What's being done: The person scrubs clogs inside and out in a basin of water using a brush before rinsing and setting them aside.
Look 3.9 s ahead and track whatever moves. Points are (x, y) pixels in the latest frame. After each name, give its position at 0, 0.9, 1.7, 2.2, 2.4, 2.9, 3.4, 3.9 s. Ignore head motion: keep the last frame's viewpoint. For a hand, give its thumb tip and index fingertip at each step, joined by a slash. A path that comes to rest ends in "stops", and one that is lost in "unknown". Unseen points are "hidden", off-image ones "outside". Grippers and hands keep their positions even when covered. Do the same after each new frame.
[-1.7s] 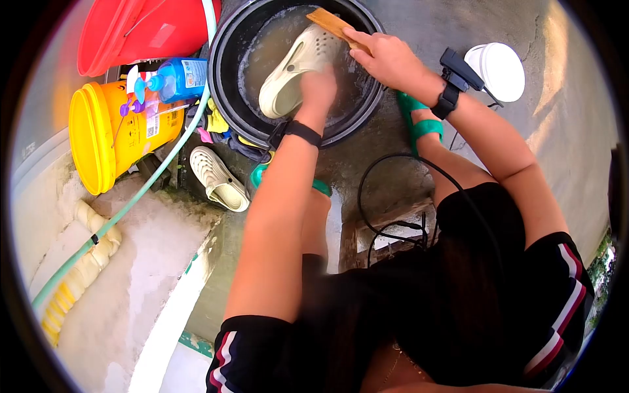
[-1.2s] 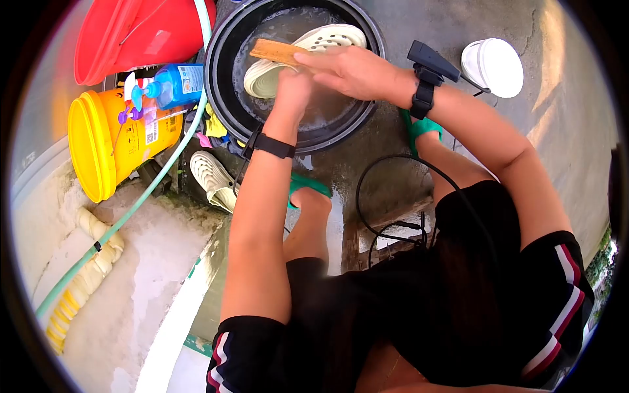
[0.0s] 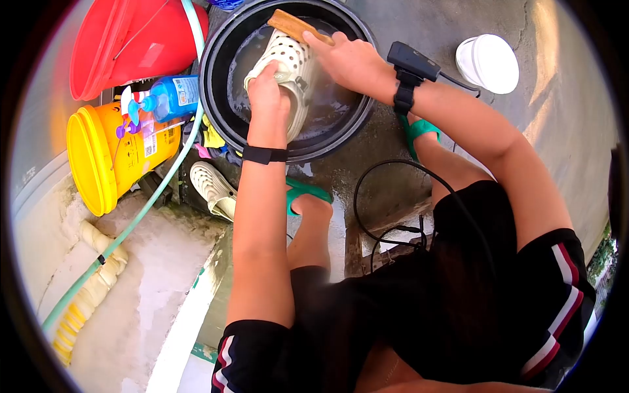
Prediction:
cream perforated clog: (290, 75) (273, 62) (282, 73) (267, 58) (269, 59) (279, 62) (271, 78) (287, 74)
wooden scrub brush: (298, 28) (326, 43) (294, 31) (333, 50) (324, 48) (291, 38) (310, 35) (304, 64)
left hand: (275, 60)/(276, 52) (261, 64)/(262, 59) (264, 64)/(270, 57) (257, 60)/(256, 54) (267, 62)/(262, 57) (284, 63)/(283, 55) (308, 68)/(308, 63) (283, 73)/(282, 61)
right hand: (327, 60)/(311, 35) (343, 70)/(335, 51) (323, 64)/(310, 39) (348, 71)/(339, 54) (346, 75)/(334, 53) (324, 70)/(306, 41) (328, 56)/(319, 35) (334, 88)/(314, 67)

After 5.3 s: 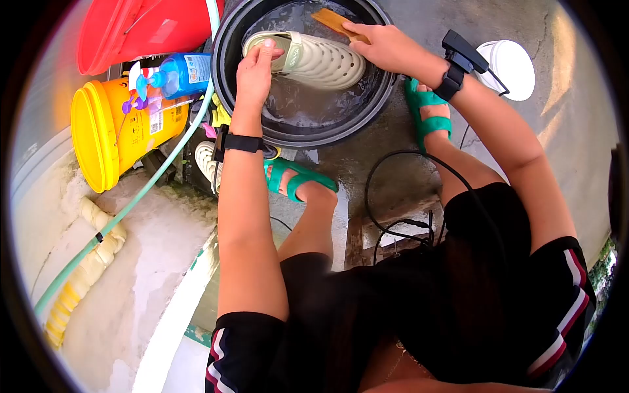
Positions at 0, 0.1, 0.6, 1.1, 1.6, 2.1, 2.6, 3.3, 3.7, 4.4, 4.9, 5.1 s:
cream perforated clog: (308, 59) (307, 61) (301, 70) (314, 84) (312, 65) (319, 69) (320, 73) (307, 91) (283, 66) (301, 53) stops
wooden scrub brush: (338, 25) (340, 25) (342, 29) (341, 29) (344, 28) (331, 35) (324, 41) (303, 78) (343, 35) (311, 64) (321, 48) (318, 48)
left hand: (269, 42)/(278, 48) (257, 62)/(249, 67) (283, 106)/(277, 106) (299, 66)/(301, 56) (291, 75)/(284, 48) (300, 84)/(293, 72) (309, 102)/(290, 75) (278, 112)/(273, 89) (276, 93)/(275, 88) (317, 88)/(312, 78) stops
right hand: (353, 43)/(346, 24) (355, 45)/(347, 25) (363, 54)/(349, 33) (360, 54)/(350, 39) (358, 51)/(352, 26) (350, 65)/(345, 48) (346, 63)/(334, 43) (325, 96)/(312, 78) (347, 56)/(345, 36) (312, 79)/(310, 70) (330, 80)/(330, 65) (337, 77)/(338, 64)

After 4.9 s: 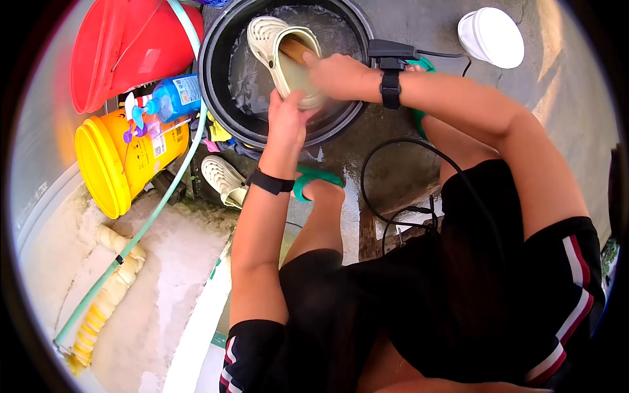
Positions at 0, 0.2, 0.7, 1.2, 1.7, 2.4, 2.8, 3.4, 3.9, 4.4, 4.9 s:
cream perforated clog: (284, 59) (281, 60) (277, 59) (277, 63) (277, 63) (274, 53) (277, 54) (275, 76) (269, 81) (277, 66) (285, 76)
wooden scrub brush: (298, 51) (294, 51) (293, 81) (303, 77) (298, 84) (288, 69) (290, 70) (328, 81) (308, 49) (257, 67) (285, 26)
left hand: (300, 91)/(295, 77) (299, 94)/(293, 79) (293, 95)/(288, 80) (289, 97)/(290, 81) (289, 93)/(290, 81) (255, 55)/(279, 55) (267, 58)/(284, 55) (246, 58)/(253, 59) (248, 63)/(240, 64) (259, 68)/(246, 65) (276, 76)/(255, 72)
right hand: (313, 81)/(310, 65) (317, 77)/(317, 63) (315, 108)/(308, 91) (324, 100)/(320, 85) (316, 104)/(317, 102) (297, 80)/(300, 78) (304, 87)/(304, 86) (357, 88)/(343, 79) (323, 65)/(326, 59) (272, 101)/(266, 81) (299, 46)/(292, 27)

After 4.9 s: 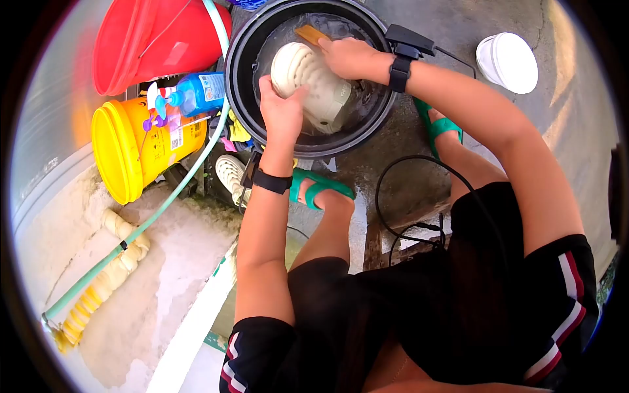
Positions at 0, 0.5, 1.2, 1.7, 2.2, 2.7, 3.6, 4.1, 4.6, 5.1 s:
cream perforated clog: (312, 84) (303, 97) (315, 97) (279, 108) (283, 108) (281, 101) (290, 106) (294, 102) (276, 87) (278, 90)
wooden scrub brush: (314, 36) (308, 39) (262, 68) (310, 63) (268, 89) (306, 61) (319, 48) (323, 55) (324, 51) (311, 73)
left hand: (303, 84)/(283, 78) (298, 85)/(253, 73) (298, 75)/(268, 66) (257, 100)/(240, 88) (268, 100)/(255, 91) (265, 119)/(244, 99) (281, 113)/(255, 109) (261, 108)/(258, 114) (257, 110)/(247, 106) (254, 115)/(245, 106)
right hand: (327, 57)/(320, 38) (329, 53)/(324, 40) (299, 92)/(286, 70) (325, 69)/(321, 63) (299, 116)/(287, 99) (325, 73)/(319, 63) (337, 61)/(333, 50) (340, 66)/(336, 57) (347, 72)/(337, 56) (329, 82)/(312, 75)

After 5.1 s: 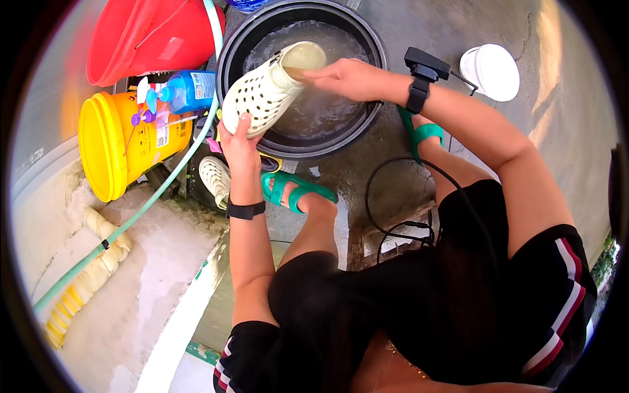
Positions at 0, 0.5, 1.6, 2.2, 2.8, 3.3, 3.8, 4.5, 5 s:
cream perforated clog: (269, 90) (257, 96) (287, 81) (262, 88) (265, 74) (241, 92) (221, 87) (237, 69) (225, 71)
wooden scrub brush: (303, 75) (315, 61) (333, 81) (276, 91) (195, 137) (188, 194) (218, 170) (260, 153) (291, 130)
left hand: (245, 113)/(236, 104) (227, 118)/(219, 108) (284, 83)/(303, 85) (235, 85)/(267, 69) (209, 86)/(261, 52) (196, 108)/(233, 72) (186, 104)/(224, 66) (201, 81)/(239, 49) (193, 85)/(231, 51)
right hand: (319, 84)/(303, 77) (336, 76)/(322, 67) (331, 70)/(328, 85) (343, 115)/(314, 90) (323, 187)/(265, 127) (281, 221)/(229, 188) (318, 205)/(261, 169) (364, 170)/(303, 174) (393, 147)/(338, 133)

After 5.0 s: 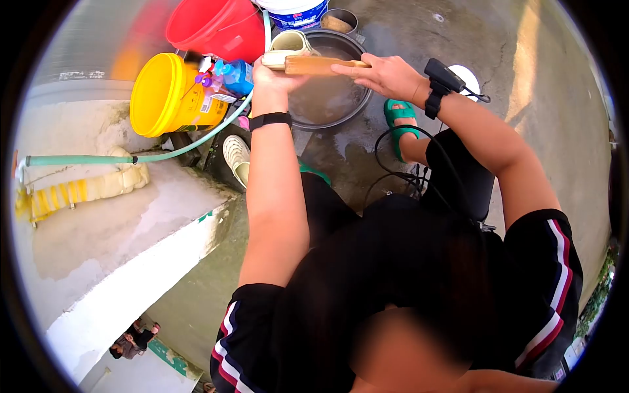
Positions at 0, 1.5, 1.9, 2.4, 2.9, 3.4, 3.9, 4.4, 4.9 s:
cream perforated clog: (287, 50) (298, 48) (290, 52) (294, 54) (306, 54) (296, 53) (279, 56) (309, 65) (309, 71)
wooden scrub brush: (318, 66) (299, 59) (297, 65) (296, 62) (304, 35) (311, 29) (300, 44) (341, 20) (335, 36)
left hand: (270, 51)/(292, 42) (275, 49)/(301, 42) (266, 56)/(294, 47) (269, 52)/(296, 47) (284, 43)/(309, 43) (269, 50)/(301, 45) (266, 51)/(287, 38) (323, 74)/(295, 76) (327, 102)/(298, 87)
right hand: (361, 81)/(336, 67) (327, 87)/(315, 62) (328, 96)/(314, 74) (322, 90)/(310, 67) (321, 56)/(312, 44) (329, 46)/(323, 33) (331, 68)/(317, 47) (355, 34)/(354, 20) (347, 48)/(351, 40)

